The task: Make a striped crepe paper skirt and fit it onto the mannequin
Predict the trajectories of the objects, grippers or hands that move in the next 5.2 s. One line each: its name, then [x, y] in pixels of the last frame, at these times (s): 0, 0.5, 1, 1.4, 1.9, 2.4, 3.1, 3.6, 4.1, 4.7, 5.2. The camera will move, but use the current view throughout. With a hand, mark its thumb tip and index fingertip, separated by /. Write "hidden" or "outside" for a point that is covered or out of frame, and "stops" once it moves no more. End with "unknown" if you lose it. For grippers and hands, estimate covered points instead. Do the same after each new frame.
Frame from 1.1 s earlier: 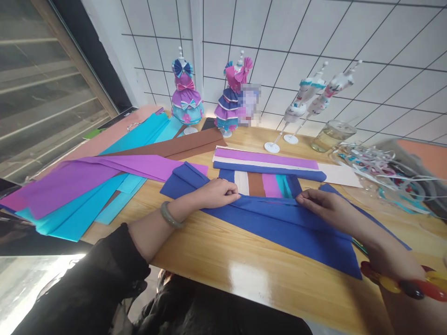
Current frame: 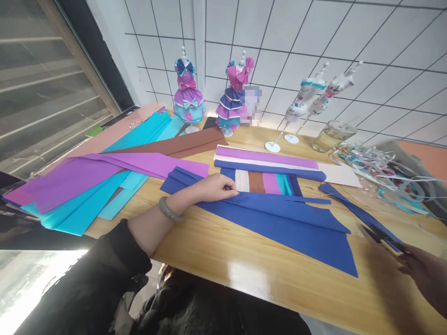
black and yellow thread snips: [315, 226] [282, 212] [265, 203] [259, 200] [257, 198] [255, 199] [255, 200] [254, 200] [254, 202] [256, 200] [245, 199]
large dark blue crepe paper sheet: [269, 221] [261, 220] [258, 220] [256, 218] stops
narrow dark blue crepe paper strip: [283, 198] [282, 199] [261, 197] [254, 196] [252, 196] [251, 196] [251, 197] [251, 196] [252, 198] [252, 197] [243, 196]

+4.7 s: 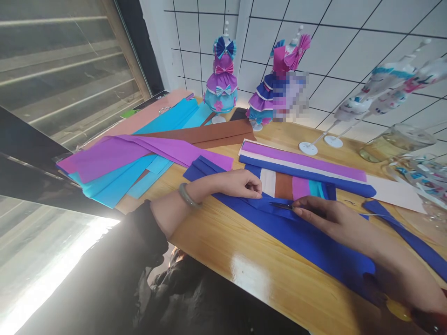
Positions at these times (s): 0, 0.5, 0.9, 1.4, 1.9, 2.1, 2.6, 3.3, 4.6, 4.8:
black and yellow thread snips: [288, 207] [275, 203] [273, 202] [273, 203] [274, 203] [274, 203] [275, 202] [274, 201] [264, 198] [264, 199]
large dark blue crepe paper sheet: [281, 224] [281, 225] [280, 225] [279, 225] [278, 224] [278, 224] [278, 223] [275, 225] [271, 221] [272, 222]
narrow dark blue crepe paper strip: [281, 201] [270, 198] [268, 198] [268, 198] [268, 196] [267, 196] [268, 197] [264, 198] [257, 195] [258, 195]
left hand: [261, 199]/[258, 200] [260, 198]/[258, 199] [260, 198]/[257, 199] [260, 197]/[257, 199] [257, 194]/[256, 195] [250, 194]/[249, 194] [247, 190]/[246, 192] [246, 192]/[246, 194] [247, 192]/[249, 194] [247, 193]/[250, 193]
right hand: [295, 214]/[292, 214] [280, 210]/[276, 211] [277, 208]/[274, 208] [278, 209]/[274, 209] [280, 208]/[275, 210] [279, 208]/[275, 208] [280, 208]/[276, 209] [279, 207]/[272, 208] [267, 203]/[265, 205] [267, 203]/[265, 205]

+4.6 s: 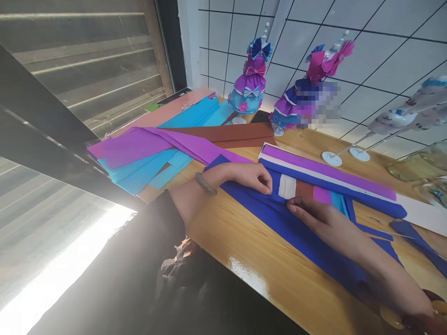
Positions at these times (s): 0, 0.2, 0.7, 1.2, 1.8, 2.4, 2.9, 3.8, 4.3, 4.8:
black and yellow thread snips: [286, 204] [285, 204] [285, 204] [286, 205] [286, 204] [276, 199] [275, 198] [277, 197] [273, 194] [265, 190]
large dark blue crepe paper sheet: [293, 228] [294, 229] [294, 230] [294, 230] [291, 228] [289, 225] [289, 224] [287, 222] [286, 221] [284, 221]
narrow dark blue crepe paper strip: [279, 199] [280, 200] [280, 199] [280, 199] [277, 197] [269, 194] [269, 193] [268, 191] [265, 187] [259, 185]
left hand: [269, 195]/[270, 197] [268, 196]/[271, 197] [269, 195]/[270, 197] [269, 196]/[270, 196] [258, 190]/[259, 190] [259, 190]/[259, 190] [258, 190]/[260, 190] [250, 187]/[255, 185] [248, 184]/[252, 183] [249, 184]/[251, 183]
right hand: [290, 209]/[286, 210] [290, 209]/[285, 211] [290, 208]/[285, 210] [291, 208]/[284, 208] [292, 209]/[287, 210] [280, 203]/[276, 203] [279, 201]/[275, 203] [280, 200]/[276, 203] [275, 198]/[273, 200] [268, 193]/[266, 196]

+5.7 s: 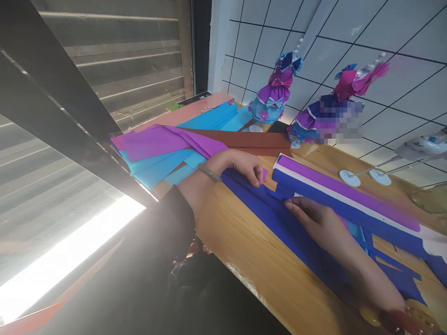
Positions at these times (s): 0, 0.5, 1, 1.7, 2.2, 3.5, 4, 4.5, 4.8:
large dark blue crepe paper sheet: [299, 234] [296, 234] [293, 232] [293, 231] [289, 228] [283, 224] [282, 223] [280, 222] [279, 221]
narrow dark blue crepe paper strip: [275, 194] [270, 190] [268, 188] [267, 186] [265, 184] [259, 179] [259, 179] [258, 177] [254, 174]
left hand: [257, 188]/[260, 188] [259, 186]/[259, 186] [259, 187]/[261, 186] [256, 183]/[258, 183] [253, 179]/[254, 180] [254, 177]/[254, 178] [252, 177]/[254, 177] [248, 171]/[248, 172] [248, 171]/[249, 171]
right hand: [288, 205]/[284, 208] [281, 200]/[277, 203] [276, 196]/[271, 198] [277, 196]/[274, 199] [274, 196]/[270, 198] [266, 186]/[264, 187] [267, 187]/[265, 189] [267, 187]/[265, 188] [260, 182]/[259, 185]

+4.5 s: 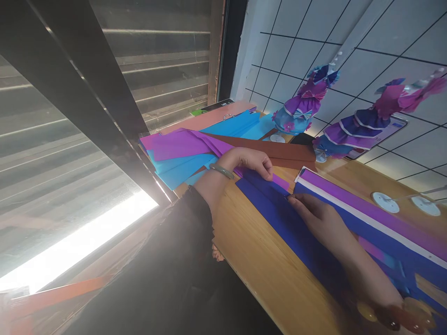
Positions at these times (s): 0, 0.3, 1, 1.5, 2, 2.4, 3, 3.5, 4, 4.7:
narrow dark blue crepe paper strip: [280, 189] [276, 185] [274, 184] [274, 182] [272, 184] [274, 185] [268, 180] stops
left hand: [270, 181]/[269, 182] [270, 181]/[270, 181] [271, 180]/[271, 182] [269, 176]/[267, 179] [263, 178]/[269, 177] [267, 178]/[275, 176] stops
right hand: [290, 200]/[287, 201] [283, 195]/[280, 197] [279, 190]/[278, 193] [283, 189]/[281, 195] [282, 192]/[280, 196] [283, 197]/[280, 199] [274, 187]/[272, 192] stops

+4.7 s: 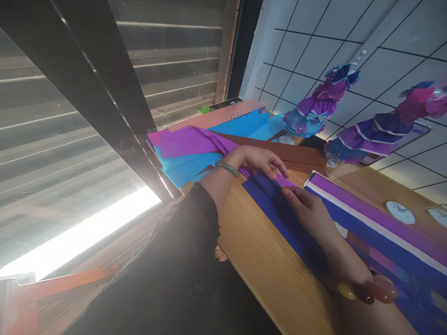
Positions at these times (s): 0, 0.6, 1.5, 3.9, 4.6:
large dark blue crepe paper sheet: [306, 241] [305, 241] [304, 241] [350, 287] [350, 287]
narrow dark blue crepe paper strip: [277, 184] [275, 182] [275, 183] [316, 205] [328, 207]
left hand: [275, 181]/[287, 180] [276, 181]/[288, 181] [276, 182]/[289, 180] [306, 177]/[308, 174] [299, 171]/[302, 165]

